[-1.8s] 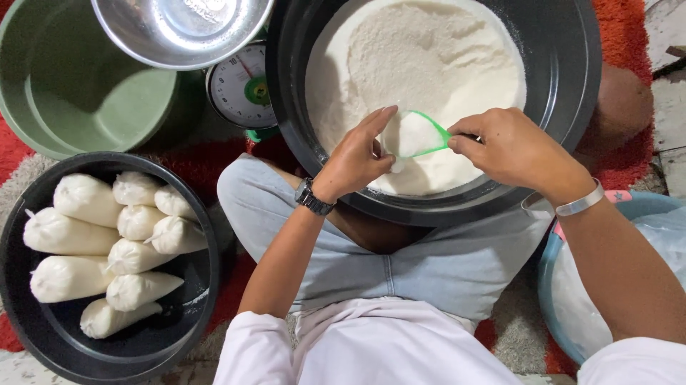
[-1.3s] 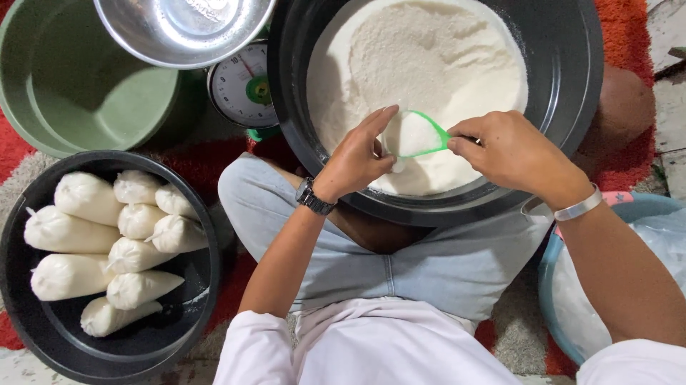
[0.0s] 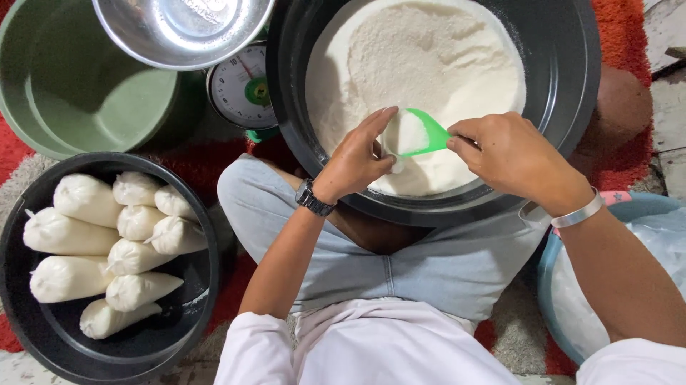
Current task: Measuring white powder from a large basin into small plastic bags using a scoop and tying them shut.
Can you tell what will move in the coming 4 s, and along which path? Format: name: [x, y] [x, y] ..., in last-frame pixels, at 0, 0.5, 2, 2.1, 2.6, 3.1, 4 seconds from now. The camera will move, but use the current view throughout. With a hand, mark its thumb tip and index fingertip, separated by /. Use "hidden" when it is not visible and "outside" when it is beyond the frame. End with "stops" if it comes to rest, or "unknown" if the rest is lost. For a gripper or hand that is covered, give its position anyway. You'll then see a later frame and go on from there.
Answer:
green plastic scoop: [434, 135] [433, 136] [429, 130] [435, 116] [410, 90] [417, 86] [447, 99]
small clear plastic bag of powder: [392, 140] [395, 141] [394, 141] [395, 140] [401, 134] [408, 139] [401, 139]
right hand: [456, 144]/[454, 137] [457, 146]/[456, 140] [448, 169]/[458, 140] [454, 159]/[464, 134] [417, 135]/[425, 114] [431, 134]/[431, 115] [463, 107]/[459, 109]

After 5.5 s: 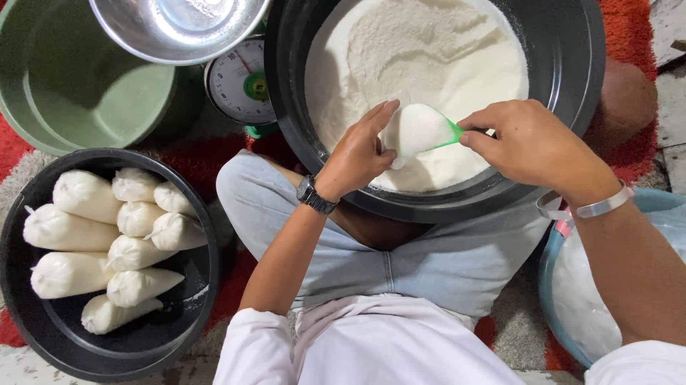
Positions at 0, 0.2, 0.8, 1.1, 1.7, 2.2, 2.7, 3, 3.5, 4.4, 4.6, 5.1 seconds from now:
green plastic scoop: [444, 130] [443, 132] [445, 131] [444, 129] [444, 127] [433, 124] [463, 104] [457, 132] stops
small clear plastic bag of powder: [393, 139] [393, 139] [395, 137] [394, 137] [395, 137] [399, 138] [401, 136] [404, 140] [402, 134] [406, 125] [413, 122] [446, 123]
left hand: [386, 156]/[396, 104] [384, 156]/[397, 103] [387, 157]/[397, 103] [387, 157]/[397, 102] [387, 157]/[397, 102] [388, 154]/[393, 103] [385, 141]/[396, 99] [391, 137]/[407, 104] [386, 166]/[397, 139] [364, 115]/[375, 106] [371, 106]/[380, 96] [435, 106]/[445, 103]
right hand: [470, 140]/[466, 126] [469, 141]/[466, 128] [473, 142]/[468, 127] [473, 139]/[473, 126] [474, 141]/[472, 125] [464, 151]/[462, 126] [476, 130]/[488, 112] [405, 113]/[413, 71] [416, 96]/[410, 99] [455, 97]/[450, 107] [455, 93]/[450, 108] [467, 121]/[476, 94]

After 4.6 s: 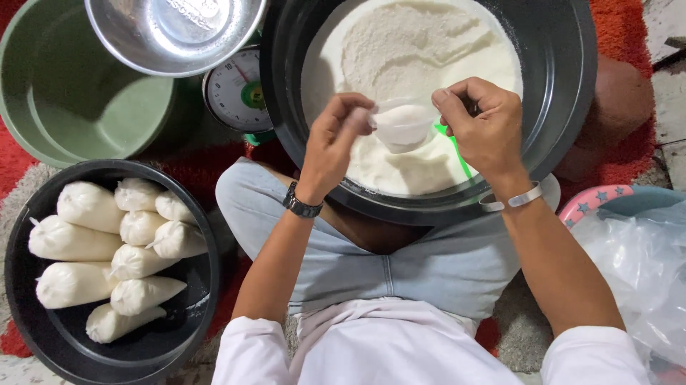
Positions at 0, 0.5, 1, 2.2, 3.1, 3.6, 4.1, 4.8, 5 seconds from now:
small clear plastic bag of powder: [404, 124] [436, 124] [430, 115] [477, 101] outside outside outside outside outside
left hand: [362, 110]/[371, 99] [426, 108]/[435, 104] [427, 96]/[411, 56] [346, 88]/[406, 97] [393, 134]/[392, 134] [395, 135]/[391, 146] [392, 131]/[383, 138] [381, 140]/[379, 140] [380, 138]/[380, 138]
right hand: [444, 94]/[440, 109] [458, 121]/[466, 95] [430, 97]/[418, 96] [542, 63]/[521, 52] outside outside outside [427, 59]/[436, 48] [429, 66]/[436, 57]

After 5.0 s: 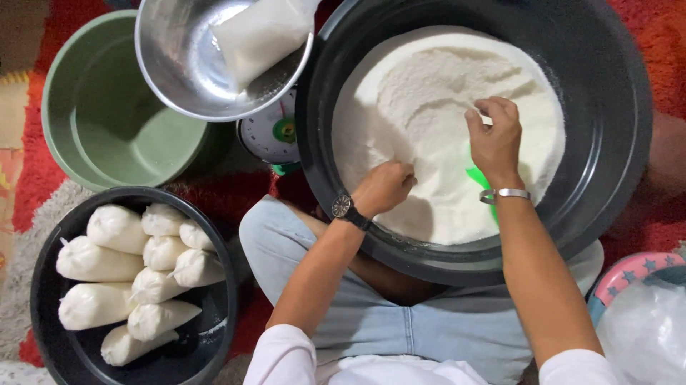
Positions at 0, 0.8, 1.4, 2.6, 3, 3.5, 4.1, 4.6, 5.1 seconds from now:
small clear plastic bag of powder: [263, 40] [263, 40] [252, 22] [434, 177] [426, 176] [442, 178] [445, 183] [441, 193] [449, 199]
left hand: [410, 180]/[410, 179] [418, 179]/[417, 179] [422, 173]/[418, 172] [397, 158]/[399, 158] [401, 161]/[405, 152] [428, 180]/[434, 168] [420, 175]/[425, 168] [420, 185]/[423, 182] [424, 186]/[458, 148]
right hand: [467, 113]/[475, 104] [417, 91]/[422, 69] outside [475, 166]/[460, 155] [470, 179]/[457, 164] [461, 181]/[462, 165] [493, 167]/[482, 160] [462, 181]/[455, 180] [459, 177]/[456, 194]

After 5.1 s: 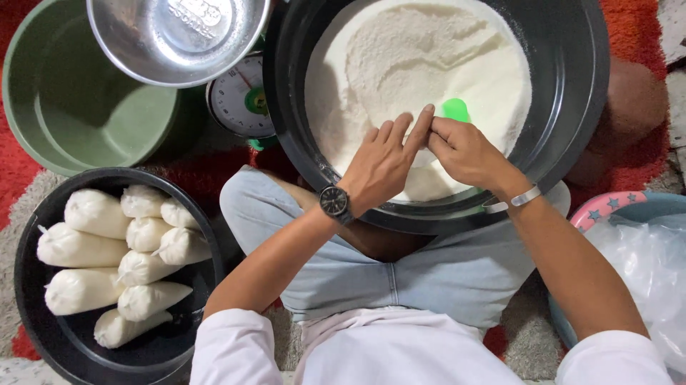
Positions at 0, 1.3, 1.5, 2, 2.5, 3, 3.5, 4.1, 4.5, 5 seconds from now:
small clear plastic bag of powder: [422, 156] [410, 155] [416, 156] [408, 156] [412, 157] [410, 159] [404, 159] stops
left hand: [399, 149]/[427, 106] [406, 137]/[403, 144] [411, 139]/[409, 137] [401, 138]/[401, 148] [404, 146]/[402, 145] [404, 151]/[403, 143] [400, 146]/[402, 148] [400, 147]/[401, 147] [401, 151]/[400, 143] [400, 148]/[400, 150]
right hand: [431, 135]/[430, 153] [420, 142]/[418, 142] [421, 139]/[420, 148] [419, 146]/[417, 145] [420, 145]/[418, 149] [416, 149]/[411, 148] [413, 152]/[409, 144] [414, 147]/[411, 144] [412, 145]/[412, 144] [424, 147]/[427, 151]

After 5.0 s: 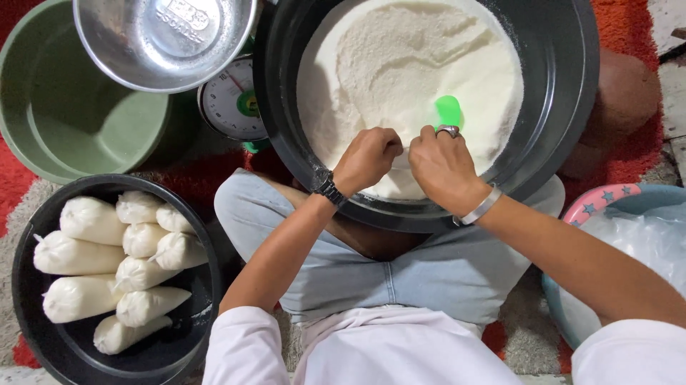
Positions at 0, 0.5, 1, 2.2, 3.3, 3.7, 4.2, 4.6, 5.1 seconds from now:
left hand: [397, 148]/[398, 149] [390, 139]/[383, 133] [388, 147]/[378, 145] [396, 151]/[405, 134] [404, 158]/[404, 143] [406, 160]/[405, 146] [399, 151]/[397, 151] [385, 149]/[385, 151] [406, 145]/[406, 146]
right hand: [421, 146]/[425, 150] [410, 123]/[411, 140] [398, 133]/[395, 137] [415, 151]/[406, 157] [417, 151]/[411, 145] [417, 150]/[413, 149] [418, 152]/[418, 154] [424, 154]/[424, 155] [420, 145]/[414, 142]

